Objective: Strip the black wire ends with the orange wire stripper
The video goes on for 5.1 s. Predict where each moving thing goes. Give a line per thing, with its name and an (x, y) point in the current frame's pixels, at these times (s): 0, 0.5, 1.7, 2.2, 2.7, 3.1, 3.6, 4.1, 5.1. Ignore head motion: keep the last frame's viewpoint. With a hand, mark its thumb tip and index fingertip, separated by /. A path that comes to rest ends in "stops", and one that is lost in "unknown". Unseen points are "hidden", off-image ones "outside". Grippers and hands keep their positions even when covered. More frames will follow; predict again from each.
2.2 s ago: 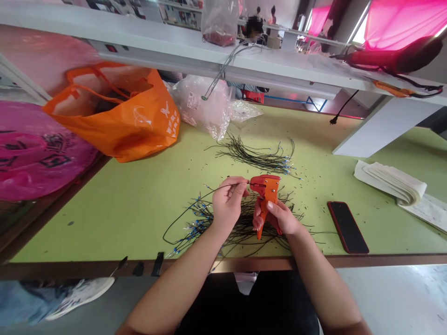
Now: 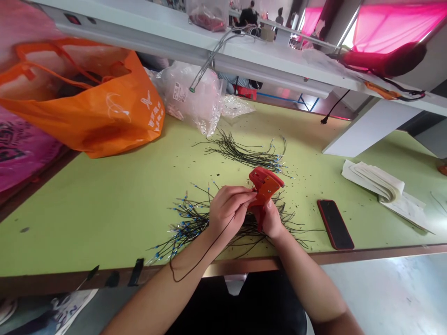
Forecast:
orange wire stripper: (264, 191) (267, 193) (268, 195) (266, 194) (267, 193) (267, 194) (267, 195) (293, 186) (338, 189)
thin black wire: (203, 256) (202, 262) (201, 259) (199, 256) (200, 260) (200, 259) (199, 257) (199, 244) hidden
left hand: (248, 196)/(256, 195) (250, 199)/(255, 199) (250, 201)/(256, 202) (249, 199)/(254, 201) (250, 200)/(256, 201) (250, 200)/(256, 200) (251, 200)/(255, 202) (253, 196)/(254, 196) (247, 171)/(248, 171)
right hand: (265, 200)/(249, 196) (268, 202)/(249, 195) (268, 203)/(253, 202) (269, 203)/(249, 202) (267, 201)/(252, 199) (267, 202)/(254, 207) (268, 202)/(256, 209) (289, 190)/(276, 194) (336, 185)/(323, 185)

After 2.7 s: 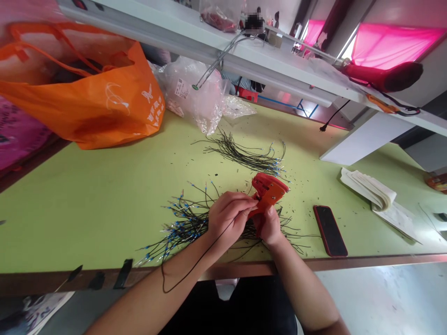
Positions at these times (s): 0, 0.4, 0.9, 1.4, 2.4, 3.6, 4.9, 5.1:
orange wire stripper: (267, 196) (267, 197) (266, 198) (294, 191) (336, 196) (305, 186) (286, 193) (289, 192)
thin black wire: (196, 263) (196, 262) (195, 261) (195, 247) hidden hidden hidden hidden
thin black wire: hidden hidden hidden hidden hidden (247, 104) (211, 209) (198, 207)
left hand: (249, 203)/(256, 204) (249, 202)/(256, 204) (250, 203)/(255, 205) (253, 199)/(254, 199) (246, 173)/(247, 173) (255, 108)/(251, 111) (262, 191)/(255, 187) (253, 188)/(247, 186)
right hand: (267, 204)/(250, 202) (267, 206)/(252, 210) (268, 206)/(254, 213) (290, 194)/(276, 198) (335, 192)/(323, 191) (302, 183)/(294, 183) (276, 200)/(270, 196) (279, 199)/(273, 190)

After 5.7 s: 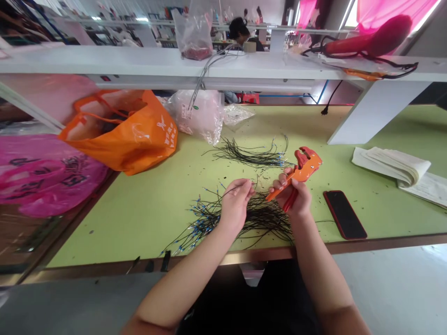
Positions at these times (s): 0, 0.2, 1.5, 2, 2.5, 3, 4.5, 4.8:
orange wire stripper: (300, 174) (323, 174) (313, 171) (313, 171) (320, 173) (318, 172) (293, 172) (285, 177)
thin black wire: (221, 198) (246, 201) hidden hidden hidden hidden hidden hidden
thin black wire: hidden hidden hidden hidden hidden (240, 135) (229, 184) (228, 195)
left hand: (253, 184)/(247, 183) (275, 184)/(273, 189) (256, 153)/(253, 157) (257, 168)/(253, 168) (259, 156)/(258, 159) (253, 118)/(255, 119) (259, 164)/(257, 155) (259, 176)/(262, 173)
right hand: (294, 180)/(290, 173) (317, 178)/(316, 169) (308, 170)/(306, 166) (307, 170)/(304, 167) (316, 169)/(315, 168) (315, 170)/(313, 168) (286, 173)/(281, 166) (276, 183)/(270, 174)

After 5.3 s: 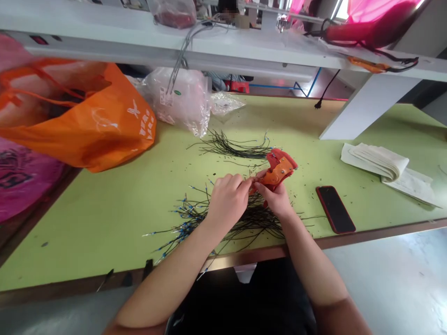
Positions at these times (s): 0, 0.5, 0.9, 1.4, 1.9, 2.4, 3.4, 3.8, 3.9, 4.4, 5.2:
orange wire stripper: (275, 175) (304, 169) (323, 172) (310, 168) (316, 172) (270, 165) (306, 154) (316, 162) (314, 162) (302, 161) (269, 169)
thin black wire: (212, 205) (213, 204) (239, 203) hidden hidden hidden hidden hidden hidden hidden hidden
thin black wire: hidden hidden hidden hidden hidden hidden hidden hidden hidden (228, 140) (171, 195)
left hand: (246, 185)/(249, 183) (250, 194)/(250, 193) (274, 198)/(271, 190) (244, 166)/(246, 167) (235, 199)/(238, 196) (234, 210)/(237, 208) (233, 182)/(237, 181) (247, 160)/(247, 162) (249, 157)/(247, 160) (246, 133)/(246, 135) (183, 197)/(181, 201)
right hand: (255, 183)/(259, 178) (284, 169)/(289, 167) (306, 167)/(310, 165) (296, 165)/(299, 164) (304, 166)/(307, 166) (261, 166)/(263, 164) (296, 151)/(298, 151) (307, 158)/(309, 157) (306, 158)/(308, 158) (294, 158)/(294, 158) (259, 174)/(256, 166)

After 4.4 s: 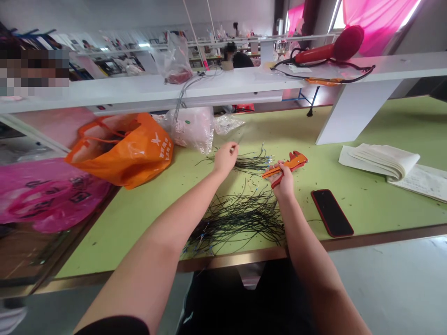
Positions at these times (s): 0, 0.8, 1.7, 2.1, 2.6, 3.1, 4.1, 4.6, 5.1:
orange wire stripper: (288, 167) (254, 176) (253, 180) (248, 183) (243, 187) (279, 168) (290, 164) stops
thin black wire: (223, 154) (173, 201) (192, 203) (194, 203) (189, 208) (231, 218) hidden hidden hidden
left hand: (238, 147)/(239, 148) (182, 202)/(182, 206) (232, 182)/(233, 183) (225, 177)/(221, 177) (220, 181)/(218, 183) (262, 204)/(267, 208) (249, 170)/(251, 173) (257, 187)/(250, 188) (249, 148)/(249, 154)
right hand: (280, 165)/(282, 164) (244, 181)/(244, 174) (244, 190)/(241, 188) (247, 190)/(239, 197) (246, 193)/(236, 201) (285, 167)/(274, 170) (294, 159)/(283, 162) (292, 160)/(280, 163) (289, 159)/(282, 162)

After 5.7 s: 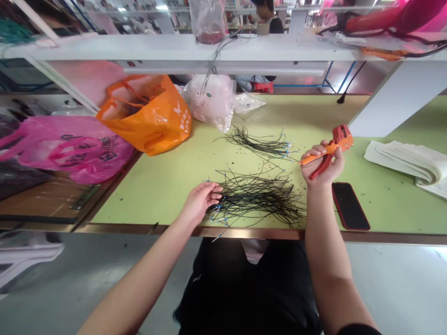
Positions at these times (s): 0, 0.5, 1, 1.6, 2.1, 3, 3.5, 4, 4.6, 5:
orange wire stripper: (331, 150) (326, 149) (328, 149) (325, 149) (309, 151) (290, 156) (290, 155) (273, 163) (266, 169) (266, 168)
thin black wire: hidden hidden hidden hidden (222, 102) (222, 169) (216, 167) (204, 166) (207, 169) (207, 170)
left hand: (217, 183)/(216, 186) (257, 179)/(254, 169) (265, 168)/(266, 168) (279, 161)/(277, 164) (225, 85)/(219, 91) (251, 155)/(252, 159) (242, 154)/(240, 158) (234, 153)/(227, 154) (235, 154)/(229, 157) (237, 155)/(231, 157)
right hand: (337, 144)/(330, 145) (332, 146)/(324, 146) (330, 147)/(324, 146) (327, 146)/(322, 146) (304, 149)/(299, 147) (275, 160)/(275, 156) (277, 158)/(276, 156) (273, 170)/(262, 175) (268, 176)/(258, 183) (264, 176)/(258, 184)

